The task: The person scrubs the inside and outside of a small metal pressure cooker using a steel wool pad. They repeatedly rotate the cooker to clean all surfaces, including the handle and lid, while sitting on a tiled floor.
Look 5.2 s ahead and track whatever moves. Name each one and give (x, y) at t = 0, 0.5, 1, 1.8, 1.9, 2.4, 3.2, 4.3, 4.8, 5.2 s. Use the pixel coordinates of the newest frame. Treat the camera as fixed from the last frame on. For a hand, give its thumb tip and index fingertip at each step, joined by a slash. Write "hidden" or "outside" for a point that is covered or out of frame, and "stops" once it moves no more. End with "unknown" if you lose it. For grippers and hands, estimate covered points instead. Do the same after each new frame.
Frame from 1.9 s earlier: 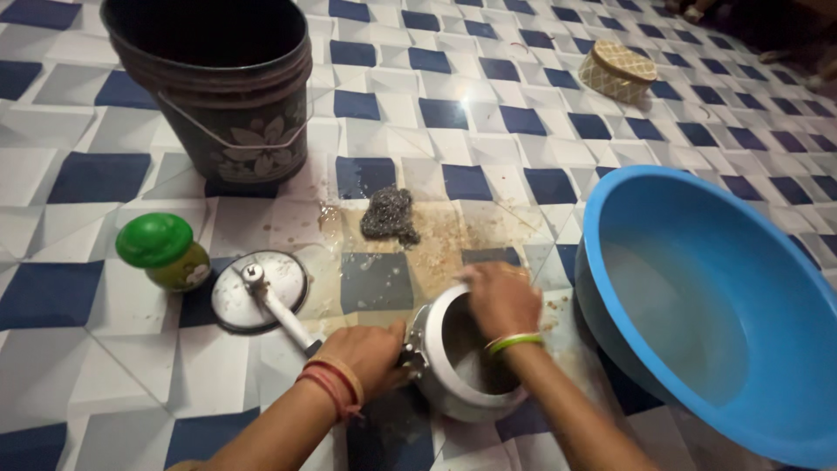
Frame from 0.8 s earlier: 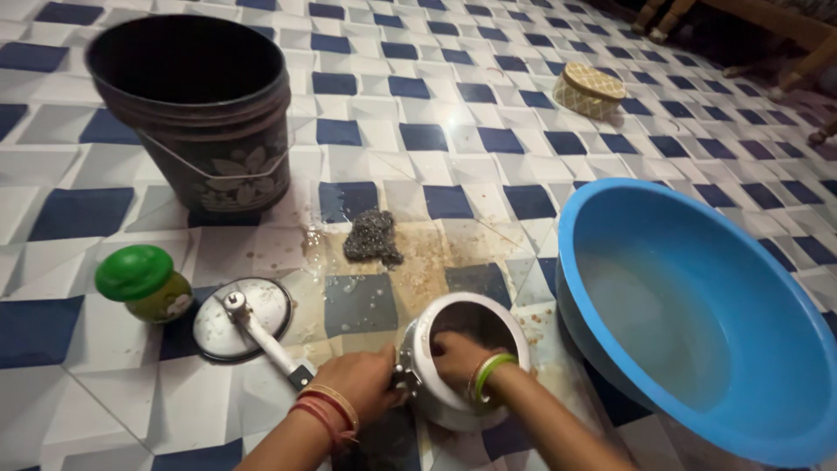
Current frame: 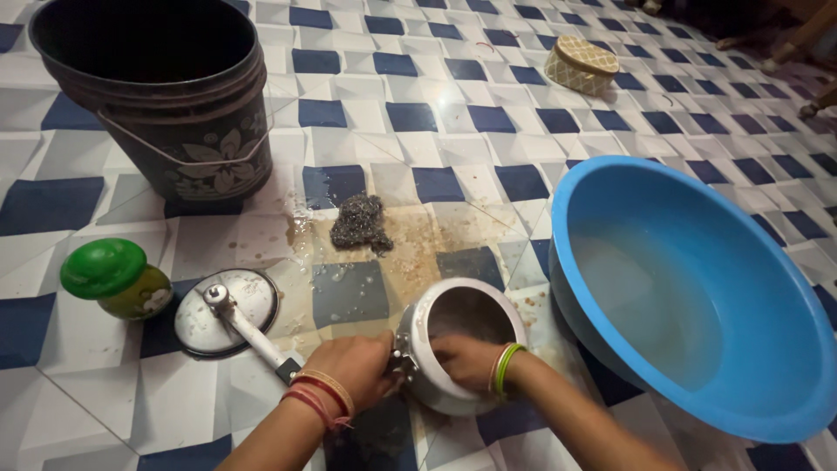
beige scrubbing pad: hidden hidden hidden hidden hidden hidden hidden (446, 357) (476, 394) (449, 362)
left hand: (399, 376)/(380, 353) (401, 377)/(381, 355) (400, 373)/(382, 353) (399, 376)/(383, 356) (400, 374)/(382, 354) (400, 378)/(387, 355) (405, 376)/(387, 358) (407, 379)/(395, 356) (400, 397)/(394, 381) (398, 390)/(393, 376)
right hand: (424, 368)/(413, 363) (435, 346)/(439, 343) (469, 356)/(473, 349) (442, 351)/(441, 337) (433, 360)/(427, 355) (447, 340)/(462, 335) (453, 347)/(460, 325) (482, 369)/(451, 324) (492, 409)/(459, 376) (460, 403)/(436, 372)

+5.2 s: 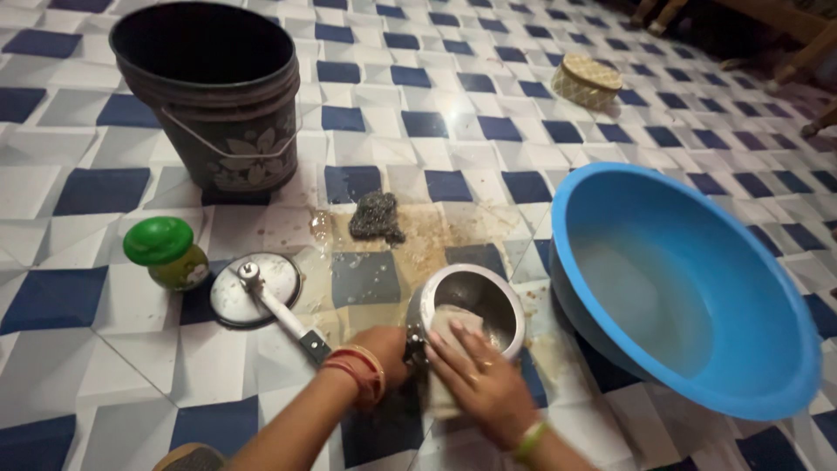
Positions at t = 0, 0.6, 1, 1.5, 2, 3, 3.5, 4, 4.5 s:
small metal pressure cooker: (466, 324) (455, 317) (456, 314) (449, 310) (445, 295) (437, 305) (415, 315) (418, 331) (405, 328)
beige scrubbing pad: (452, 340) (464, 333) (469, 266) (440, 256) hidden hidden (415, 270) (416, 285) (401, 256)
left hand: (405, 369)/(400, 357) (416, 372)/(403, 365) (435, 336)/(417, 344) (403, 295)/(407, 322) (395, 289)/(402, 319) (385, 310)/(386, 307) (386, 255)/(387, 270) (387, 267)/(398, 302) (385, 255)/(387, 290)
right hand: (461, 378)/(440, 348) (469, 349)/(474, 322) (471, 311)/(469, 286) (444, 267)/(442, 243) (418, 281)/(418, 251) (393, 301)/(390, 269) (421, 270)/(418, 251) (419, 284)/(414, 262) (426, 257)/(414, 244)

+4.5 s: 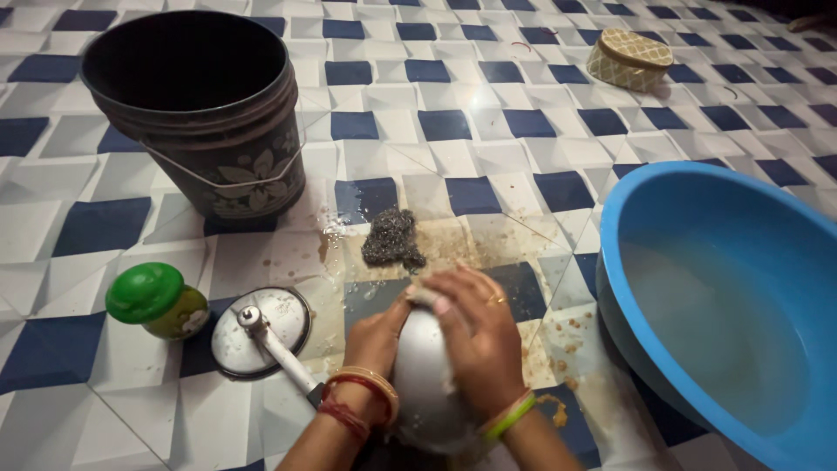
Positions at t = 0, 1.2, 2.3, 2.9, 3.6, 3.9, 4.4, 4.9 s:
small metal pressure cooker: (434, 373) (445, 358) (454, 387) (442, 384) (452, 381) (437, 391) (449, 378) (453, 360)
beige scrubbing pad: (425, 297) hidden hidden hidden (483, 309) (487, 318) (495, 336) (503, 353)
left hand: (408, 290)/(412, 327) (416, 282)/(426, 304) (420, 283)/(435, 341) (425, 292)/(422, 340) (424, 305)/(410, 360) (411, 302)/(411, 342) (402, 302)/(410, 345) (419, 288)/(412, 305)
right hand: (454, 300)/(440, 280) (466, 273)/(455, 262) (457, 337)/(454, 299) (459, 353)/(457, 314) (485, 300)/(461, 304) (435, 363)/(429, 321) (448, 328)/(449, 303) (509, 352)/(521, 321)

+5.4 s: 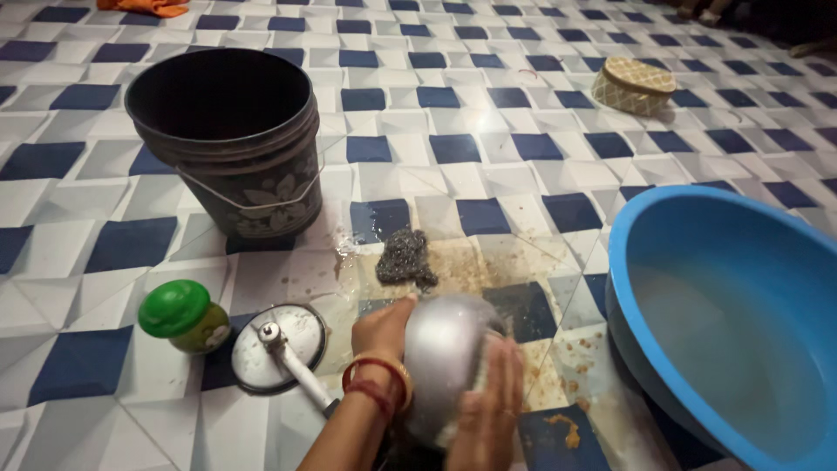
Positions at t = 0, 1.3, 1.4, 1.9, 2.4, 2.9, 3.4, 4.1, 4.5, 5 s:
small metal pressure cooker: (450, 369) (472, 385) (469, 394) (478, 365) (475, 369) (475, 378) (475, 371) (479, 369) stops
beige scrubbing pad: (473, 386) (490, 329) (491, 325) (532, 356) (513, 329) (478, 322) (440, 317) (430, 350) (431, 380) (442, 386)
left hand: (410, 297)/(407, 318) (439, 305)/(441, 333) (438, 301)/(447, 339) (514, 344)/(486, 375) (509, 407)/(481, 407) (405, 389)/(405, 345) (405, 387)/(412, 344) (405, 393)/(409, 356) (405, 392)/(406, 355) (410, 399)/(417, 325)
right hand: (478, 377)/(491, 330) (491, 303)/(479, 302) (490, 323)/(483, 305) (523, 370)/(522, 348) (519, 354)/(520, 334) (474, 325)/(477, 305) (447, 353)/(433, 338) (441, 386)/(426, 367) (450, 411)/(432, 392) (449, 420)/(437, 399)

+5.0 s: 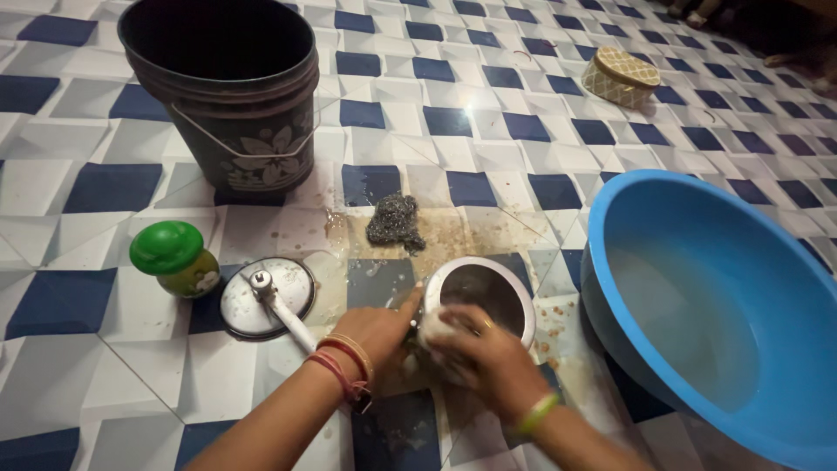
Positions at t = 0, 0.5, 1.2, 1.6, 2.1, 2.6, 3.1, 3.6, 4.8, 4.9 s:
beige scrubbing pad: (441, 335) (448, 337) (474, 259) hidden hidden hidden hidden (427, 294) hidden hidden
left hand: (408, 348)/(417, 282) (429, 352)/(421, 274) (417, 356)/(407, 315) (422, 354)/(395, 339) (423, 353)/(395, 338) (424, 354)/(393, 337) (425, 355)/(395, 339) (425, 353)/(400, 341) (433, 354)/(411, 342) (434, 356)/(412, 343)
right hand: (446, 366)/(435, 347) (458, 372)/(441, 356) (461, 257)/(461, 246) (445, 268)/(451, 271) (480, 295)/(469, 278) (453, 277)/(457, 274) (452, 251)/(454, 254) (432, 313)/(435, 298) (448, 342)/(450, 316) (435, 290)/(443, 303)

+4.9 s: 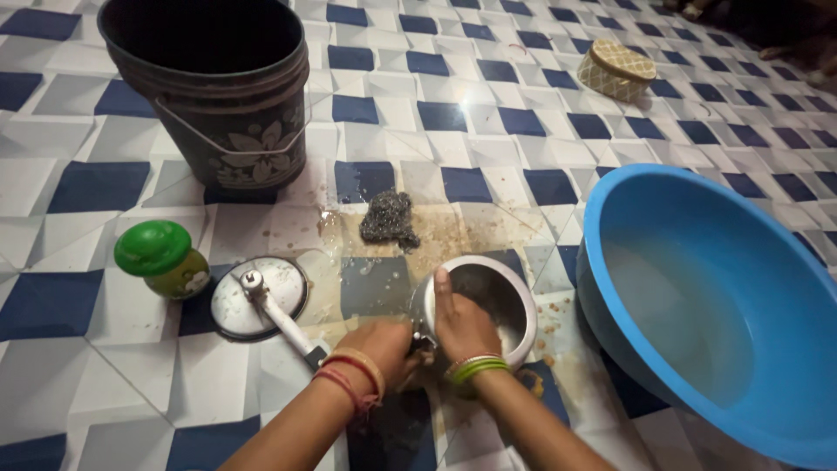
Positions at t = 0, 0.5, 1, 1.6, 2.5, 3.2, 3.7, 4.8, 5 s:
small metal pressure cooker: (476, 319) (481, 326) (482, 322) (489, 327) (488, 334) (490, 340) (491, 339) (458, 305) (448, 312)
beige scrubbing pad: hidden hidden hidden hidden hidden hidden (487, 342) (439, 267) (429, 252)
left hand: (430, 361)/(408, 348) (436, 366)/(411, 348) (439, 367)/(414, 355) (445, 370)/(419, 356) (446, 379)/(424, 368) (441, 380)/(418, 361) (447, 380)/(425, 371) (405, 295)/(408, 333) (396, 296)/(399, 335)
right hand: (430, 294)/(439, 306) (443, 284)/(463, 296) (447, 271)/(448, 324) (499, 406)/(477, 365) (473, 383)/(487, 349) (453, 406)/(478, 385) (459, 356)/(476, 340) (432, 309)/(429, 277) (444, 259)/(449, 258)

